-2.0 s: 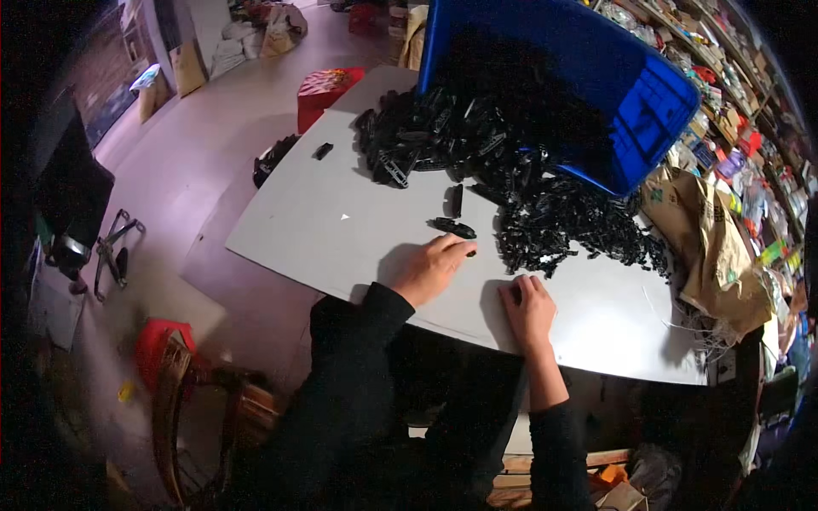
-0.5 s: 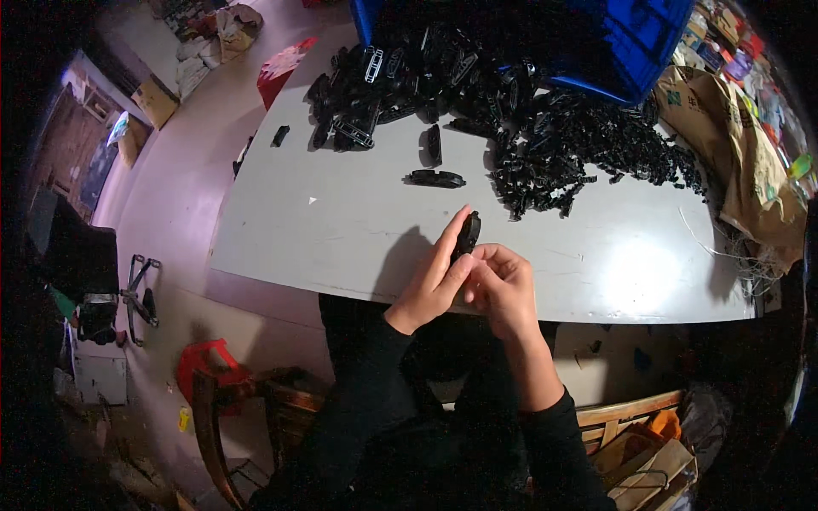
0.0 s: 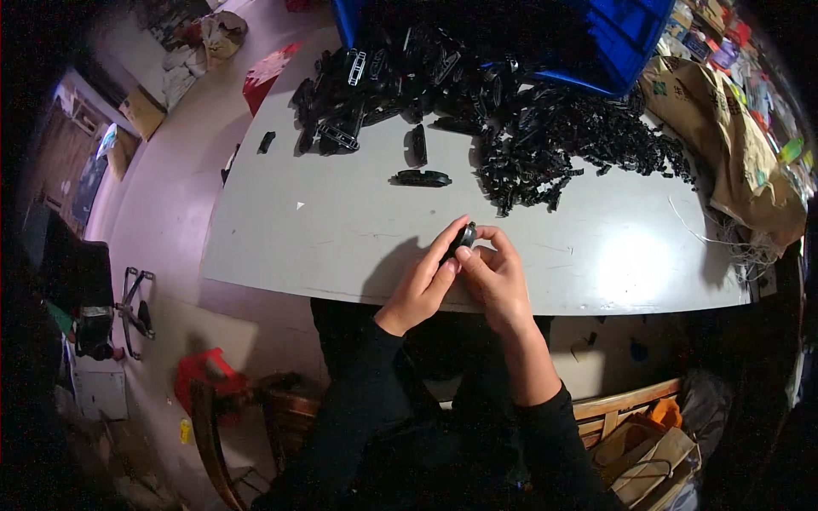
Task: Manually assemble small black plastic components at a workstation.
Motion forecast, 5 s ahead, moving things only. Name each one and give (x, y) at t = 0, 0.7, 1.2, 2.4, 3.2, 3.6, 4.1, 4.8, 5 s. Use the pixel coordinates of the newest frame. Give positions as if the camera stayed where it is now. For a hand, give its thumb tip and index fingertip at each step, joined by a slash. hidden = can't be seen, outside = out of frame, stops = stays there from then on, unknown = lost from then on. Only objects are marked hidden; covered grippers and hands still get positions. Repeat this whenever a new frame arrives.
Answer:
black oblong plastic shell: (461, 239) (465, 243) (581, 252) (499, 245) hidden hidden hidden hidden hidden
black oblong plastic shell: (421, 178) (421, 178) (421, 178) (464, 232) (523, 272) hidden hidden hidden hidden
black oblong plastic shell: (418, 143) (418, 143) (418, 143) (418, 143) (418, 143) (418, 143) (418, 143) (470, 217) (453, 239)
left hand: (454, 263)/(461, 220) (456, 268)/(461, 220) (433, 235)/(444, 208) (462, 258)/(465, 214) (385, 109)/(354, 80) (392, 138)/(379, 114) (420, 204)/(421, 174) (476, 224)/(476, 208) (449, 237)/(465, 230)
right hand: (465, 245)/(476, 230) (459, 252)/(463, 249) (580, 220)/(577, 210) (466, 243)/(483, 206) (533, 244)/(525, 260) (555, 205)/(549, 191) (546, 228)/(545, 219) (541, 237)/(541, 231) (527, 247)/(531, 242)

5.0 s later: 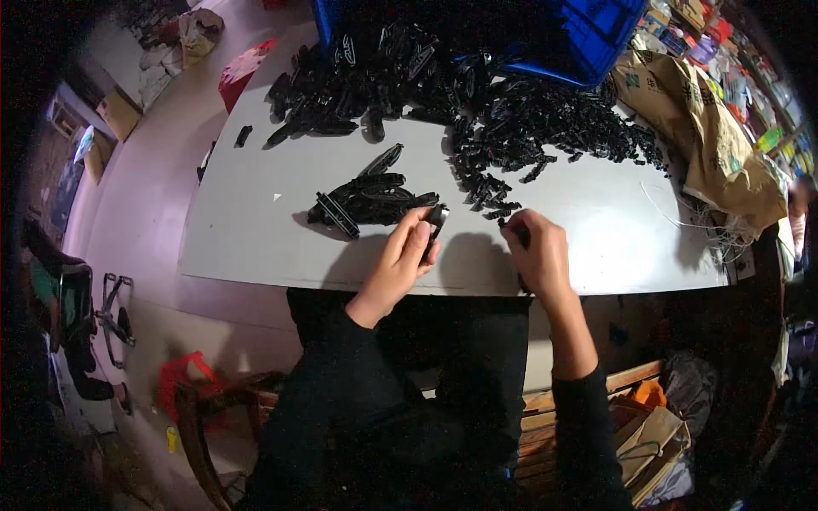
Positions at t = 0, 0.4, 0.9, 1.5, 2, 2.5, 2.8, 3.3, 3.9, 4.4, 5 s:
black oblong plastic shell: (435, 224) (464, 251) hidden hidden hidden hidden hidden hidden hidden hidden hidden
black oblong plastic shell: hidden hidden hidden (397, 228) (442, 247) (472, 271) hidden hidden hidden hidden hidden
black oblong plastic shell: (415, 203) (415, 203) (415, 203) (415, 203) (415, 203) (415, 203) (431, 205) (438, 232) (437, 230) (428, 232) (482, 252)
left hand: (431, 222)/(447, 216) (459, 274)/(463, 228) (378, 230)/(385, 205) (404, 233)/(406, 209) (439, 264)/(445, 232) (465, 295)/(471, 250) (438, 222)/(427, 205) (430, 235)/(435, 232) (435, 240)/(441, 230) (430, 251)/(426, 211) (451, 260)/(453, 222)
right hand: (507, 233)/(511, 228) (466, 263)/(468, 267) (468, 289)/(467, 273) (507, 227)/(517, 227) (481, 273)/(482, 276) (464, 275)/(473, 279) (519, 214)/(517, 204) (538, 199)/(537, 192) (503, 229)/(510, 226) (447, 258)/(451, 261) (498, 241)/(493, 248)

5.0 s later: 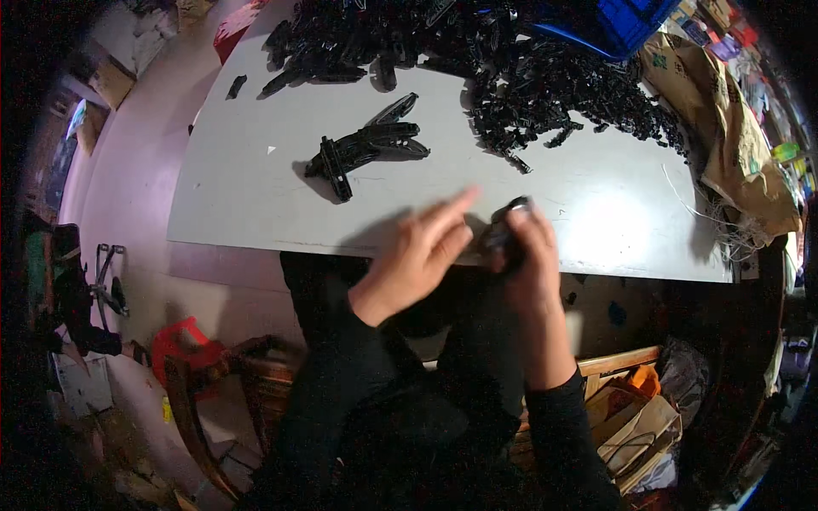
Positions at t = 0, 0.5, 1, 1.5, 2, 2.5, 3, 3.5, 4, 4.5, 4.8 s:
black oblong plastic shell: (403, 149) (401, 148) (434, 189) (455, 198) (459, 254) hidden hidden hidden hidden hidden hidden
black oblong plastic shell: (335, 169) (335, 169) (335, 169) (335, 169) (335, 169) (335, 169) (350, 184) (414, 185) (452, 214) hidden hidden
black oblong plastic shell: hidden hidden (357, 156) (357, 156) (357, 156) (357, 156) (357, 156) (357, 156) (357, 156) (378, 165) (403, 179)
left hand: (466, 224)/(469, 182) (417, 174)/(398, 153) (442, 205)/(438, 181) (452, 228)/(447, 172) (442, 285)/(451, 232) (353, 186)/(315, 143) (335, 192)/(347, 159) (405, 204)/(405, 169) (441, 234)/(448, 190) (372, 168)/(365, 152) (395, 183)/(398, 169)
right hand: (519, 207)/(512, 214) (537, 173)/(534, 162) (511, 179)/(516, 184) (462, 227)/(462, 217) (440, 267)/(443, 263) (526, 165)/(521, 146) (527, 154)/(531, 157) (436, 219)/(439, 220) (450, 216)/(452, 215) (524, 142)/(520, 128) (514, 153)/(519, 147)

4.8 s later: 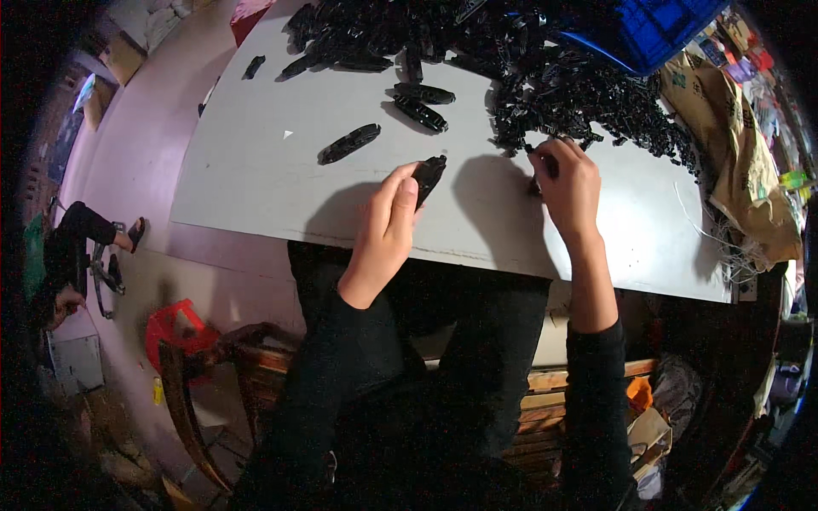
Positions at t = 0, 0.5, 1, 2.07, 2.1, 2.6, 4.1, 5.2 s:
black oblong plastic shell: (426, 179) (454, 190) (456, 297) hidden hidden hidden hidden hidden
black oblong plastic shell: (349, 143) (349, 143) (349, 143) (461, 221) (461, 221) (470, 226) hidden hidden
black oblong plastic shell: (421, 114) (421, 114) (421, 114) (421, 114) (421, 114) (421, 114) (419, 122) (496, 227)
small black toothed clip: hidden hidden (527, 228) (490, 245) (482, 245) (475, 237) hidden hidden
left hand: (414, 182)/(416, 167) (454, 212)/(446, 158) (408, 220)/(415, 183) (442, 212)/(461, 202) (441, 213)/(463, 199) (469, 249)/(465, 200) (408, 133)/(420, 109) (479, 251)/(488, 197)
right hand: (530, 160)/(536, 154) (458, 208)/(464, 215) (447, 299)/(452, 279) (504, 244)/(502, 246) (495, 244)/(493, 246) (481, 244)/(479, 244) (516, 212)/(513, 198) (484, 231)/(489, 232)

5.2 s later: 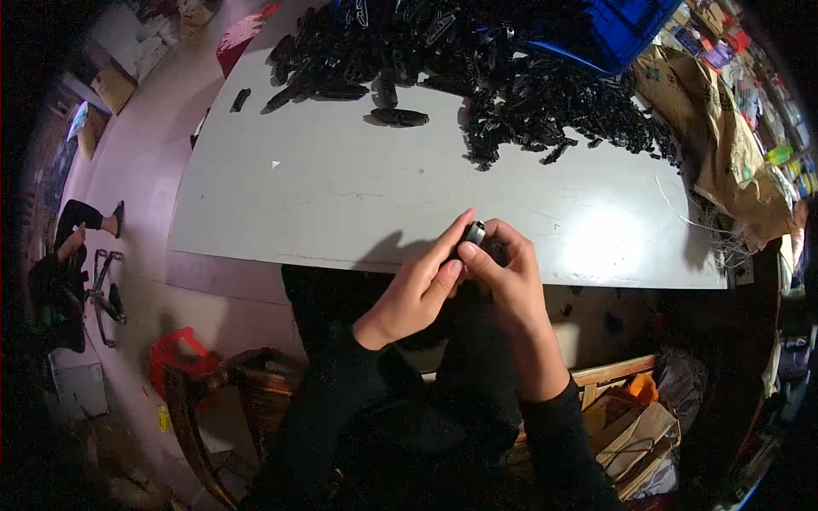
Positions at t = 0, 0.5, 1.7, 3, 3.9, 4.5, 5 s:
black oblong plastic shell: (472, 238) (516, 221) hidden hidden hidden hidden hidden
black oblong plastic shell: (399, 118) (406, 120) (466, 210) hidden hidden hidden hidden
bunch of black plastic shells: hidden hidden hidden hidden (410, 42) (414, 43) (405, 69)
left hand: (461, 262)/(466, 210) (400, 133)/(400, 104) (460, 238)/(462, 187) (435, 239)/(431, 190) (420, 205)/(427, 166) (413, 72)/(389, 35) (419, 98)/(397, 48)
right hand: (464, 242)/(469, 243) (502, 167)/(508, 160) (461, 227)/(473, 215) (463, 251)/(469, 248) (467, 260)/(461, 235) (481, 29)/(496, 22) (431, 57)/(452, 41)

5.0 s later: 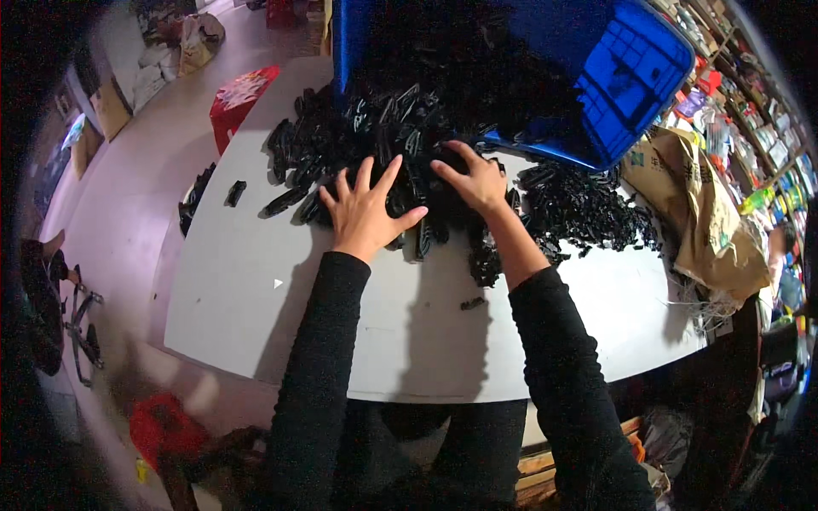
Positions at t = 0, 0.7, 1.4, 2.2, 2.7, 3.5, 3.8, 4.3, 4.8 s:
bunch of black plastic shells: (409, 185) (388, 287) (388, 302) stops
black oblong plastic shell: hidden hidden hidden (414, 388) (457, 403) (474, 407) (502, 358) (488, 382) hidden
black oblong plastic shell: hidden hidden hidden (421, 349) (421, 349) (421, 349) (421, 349) (419, 372) (452, 399)
left hand: (419, 213)/(400, 157) (366, 300)/(344, 245) (402, 364)/(411, 346) (412, 406)/(409, 377) (448, 425)/(452, 387) (462, 428)/(466, 389) (440, 359)/(429, 326) (401, 376)/(405, 346) (441, 406)/(431, 367)
right hand: (433, 166)/(451, 144) (381, 258)/(401, 217) (512, 292)/(513, 265) (439, 417)/(440, 415) (452, 416)/(455, 410) (466, 414)/(471, 413) (495, 362)/(496, 344) (463, 382)/(468, 372) (452, 395)/(452, 392)

